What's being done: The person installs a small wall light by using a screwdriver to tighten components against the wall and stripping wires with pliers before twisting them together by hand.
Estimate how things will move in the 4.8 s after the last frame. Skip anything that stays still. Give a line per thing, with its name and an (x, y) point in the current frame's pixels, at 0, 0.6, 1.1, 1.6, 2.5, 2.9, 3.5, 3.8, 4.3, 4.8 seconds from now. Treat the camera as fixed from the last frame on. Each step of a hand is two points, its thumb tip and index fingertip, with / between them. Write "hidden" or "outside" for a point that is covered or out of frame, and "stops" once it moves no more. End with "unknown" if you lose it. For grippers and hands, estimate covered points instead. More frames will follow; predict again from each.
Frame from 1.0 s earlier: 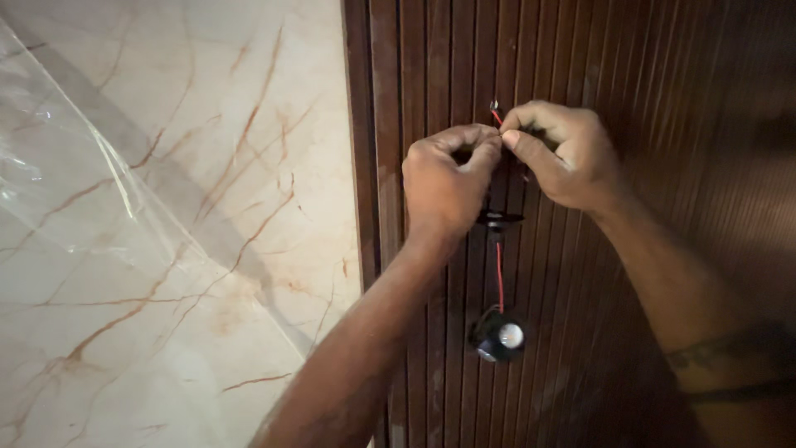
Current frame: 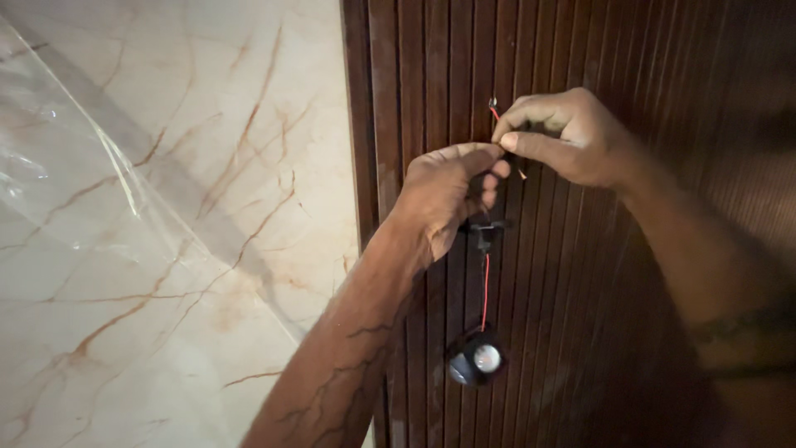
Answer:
small black round wall light with wires and mounting plate: (476, 357) (491, 351) (461, 338) (448, 326) (461, 338) (482, 362) (506, 368) (458, 342) (494, 363) (469, 357)
left hand: (493, 150)/(501, 155) (489, 159)/(501, 162) (494, 150)/(501, 156) (486, 139)/(481, 138) (479, 153)/(486, 149) (485, 151)/(479, 167) (482, 145)/(494, 152) (480, 156)/(481, 144) (493, 144)/(499, 158) (487, 152)/(488, 168)
right hand: (507, 141)/(499, 142) (503, 150)/(496, 145) (504, 145)/(498, 137) (502, 134)/(496, 130) (486, 147)/(485, 147) (493, 152)/(485, 144) (494, 150)/(487, 141) (485, 152)/(479, 141) (482, 152)/(477, 140) (480, 160)/(474, 150)

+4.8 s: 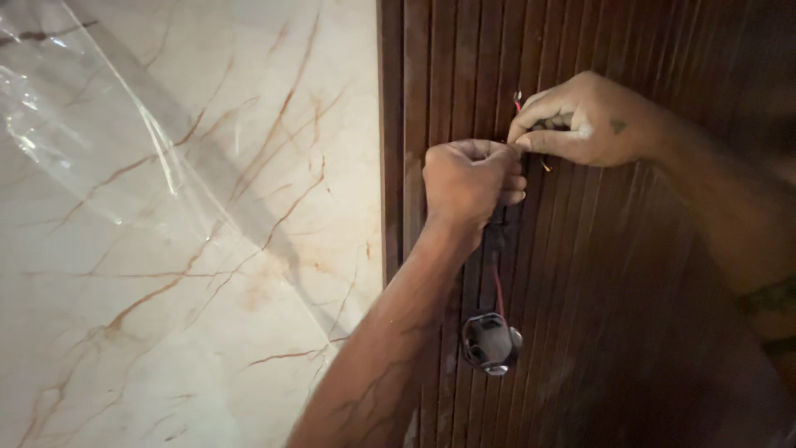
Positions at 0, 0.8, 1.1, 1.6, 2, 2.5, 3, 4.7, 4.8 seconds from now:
small black round wall light with wires and mounting plate: (491, 342) (518, 355) (483, 325) (526, 357) (483, 336) (507, 351) (501, 340) hidden hidden
left hand: (517, 145)/(516, 160) (512, 139)/(523, 150) (510, 141)/(506, 137) (511, 138)/(530, 151) (508, 150)/(501, 161) (507, 144)/(515, 150) (508, 135)/(522, 162) unknown

